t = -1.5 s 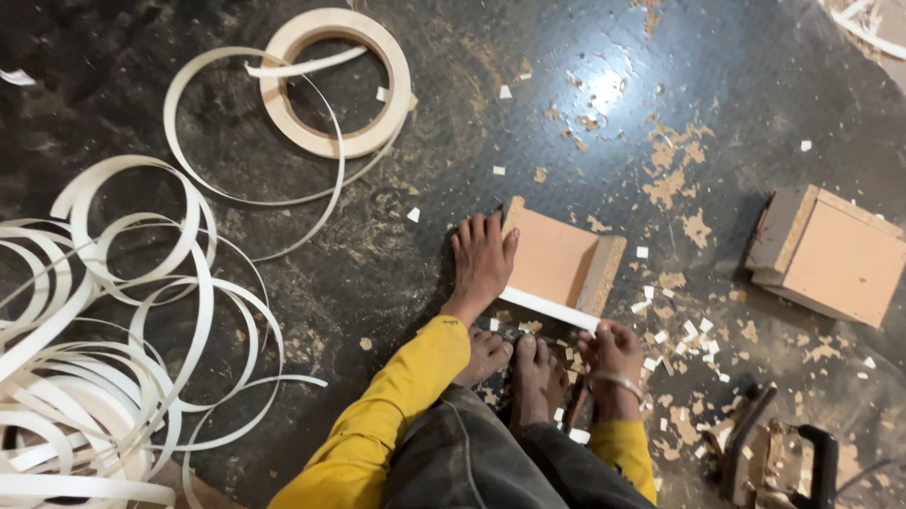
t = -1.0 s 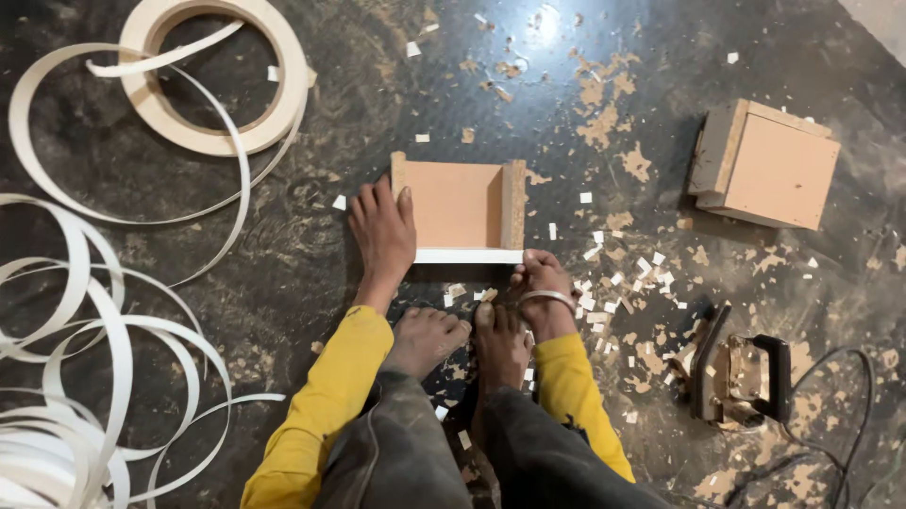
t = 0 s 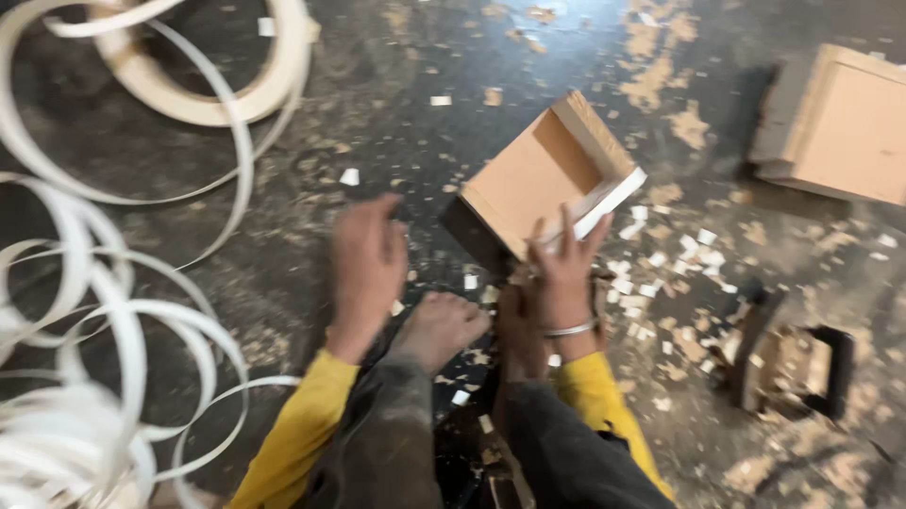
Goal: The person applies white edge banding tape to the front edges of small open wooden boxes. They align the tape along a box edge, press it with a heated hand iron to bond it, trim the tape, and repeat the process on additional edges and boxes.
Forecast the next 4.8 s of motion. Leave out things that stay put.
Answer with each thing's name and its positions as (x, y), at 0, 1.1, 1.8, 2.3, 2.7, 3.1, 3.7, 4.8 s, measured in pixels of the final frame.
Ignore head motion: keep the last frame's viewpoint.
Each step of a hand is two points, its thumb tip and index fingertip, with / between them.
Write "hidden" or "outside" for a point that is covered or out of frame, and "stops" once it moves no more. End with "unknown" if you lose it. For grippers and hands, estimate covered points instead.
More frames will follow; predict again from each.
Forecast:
white edge banding strip: (125, 20) (472, 186) (449, 198) (457, 195) (450, 198) (445, 199) (439, 199) (413, 194)
hand iron with black handle: (793, 361) (793, 361) (793, 361) (793, 361) (793, 361) (793, 361) (665, 334) (594, 285)
left hand: (388, 233)/(386, 204) (539, 256)/(554, 227) (523, 255)/(523, 244) (533, 259)/(539, 239) (511, 262)/(530, 239) (515, 266)/(531, 239) (523, 260)/(540, 241) (506, 254)/(510, 233)
right hand: (522, 265)/(530, 241) (567, 258)/(580, 241) (552, 266)/(567, 242) (555, 264)/(565, 250) (549, 274)/(566, 254) (476, 337)/(475, 315) (699, 341)/(705, 333) (604, 290)/(632, 286)

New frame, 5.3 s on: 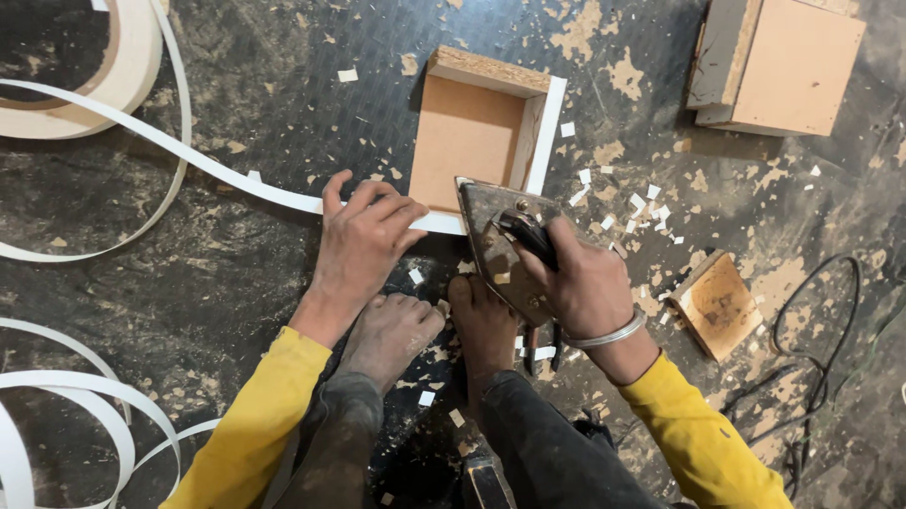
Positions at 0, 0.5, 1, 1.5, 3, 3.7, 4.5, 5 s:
white edge banding strip: (290, 199) (273, 195) (255, 186) (263, 198) (253, 196) (249, 201) (247, 170) (236, 169)
hand iron with black handle: (510, 247) (472, 237) (433, 229) (495, 229) (453, 219) (480, 220) (482, 219) (475, 219)
left hand: (421, 236)/(422, 211) (400, 234)/(396, 205) (377, 229)/(370, 204) (394, 222)/(391, 205) (383, 230)/(375, 207) (408, 220)/(387, 205) (405, 224)/(383, 196) (396, 220)/(389, 195)
right hand: (521, 250)/(552, 243) (478, 238)/(512, 231) (438, 229)/(471, 217) (502, 224)/(532, 213) (451, 215)/(485, 205) (487, 211)/(521, 208) (491, 208)/(526, 206) (479, 213)/(514, 208)

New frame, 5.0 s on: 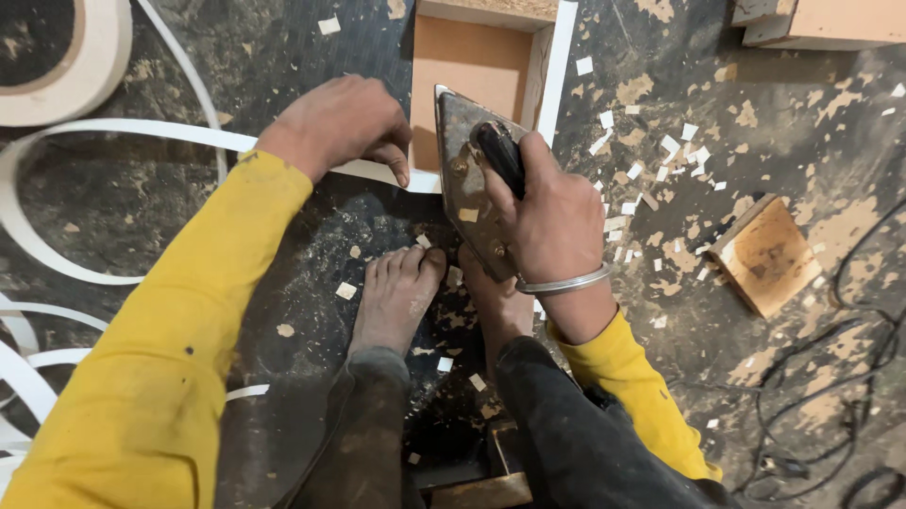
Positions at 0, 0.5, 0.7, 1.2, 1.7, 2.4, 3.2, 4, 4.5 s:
open wooden box: (487, 85) (487, 85) (487, 85) (487, 85) (487, 85) (487, 85) (471, 119) (453, 106) (453, 98)
white edge banding strip: (234, 141) (263, 174) (248, 184) (230, 184) (299, 178) (301, 187) (288, 189) (290, 191) (296, 190)
hand iron with black handle: (484, 177) (444, 166) (415, 169) (502, 185) (789, 272) (806, 281) stops
left hand: (403, 184)/(395, 158) (390, 181)/(384, 166) (369, 192)/(360, 168) (376, 191)/(354, 178) (414, 210)/(417, 171) (402, 219)/(412, 194) (448, 162)/(413, 182) (424, 142)/(418, 161) (419, 141)/(417, 141)
right hand: (486, 170)/(524, 162) (435, 176)/(469, 151) (397, 180)/(433, 141) (528, 186)/(557, 153) (468, 282)/(461, 257) (402, 210)/(403, 141) (531, 151)/(546, 116) (498, 100)/(521, 115) (413, 110)/(446, 54)

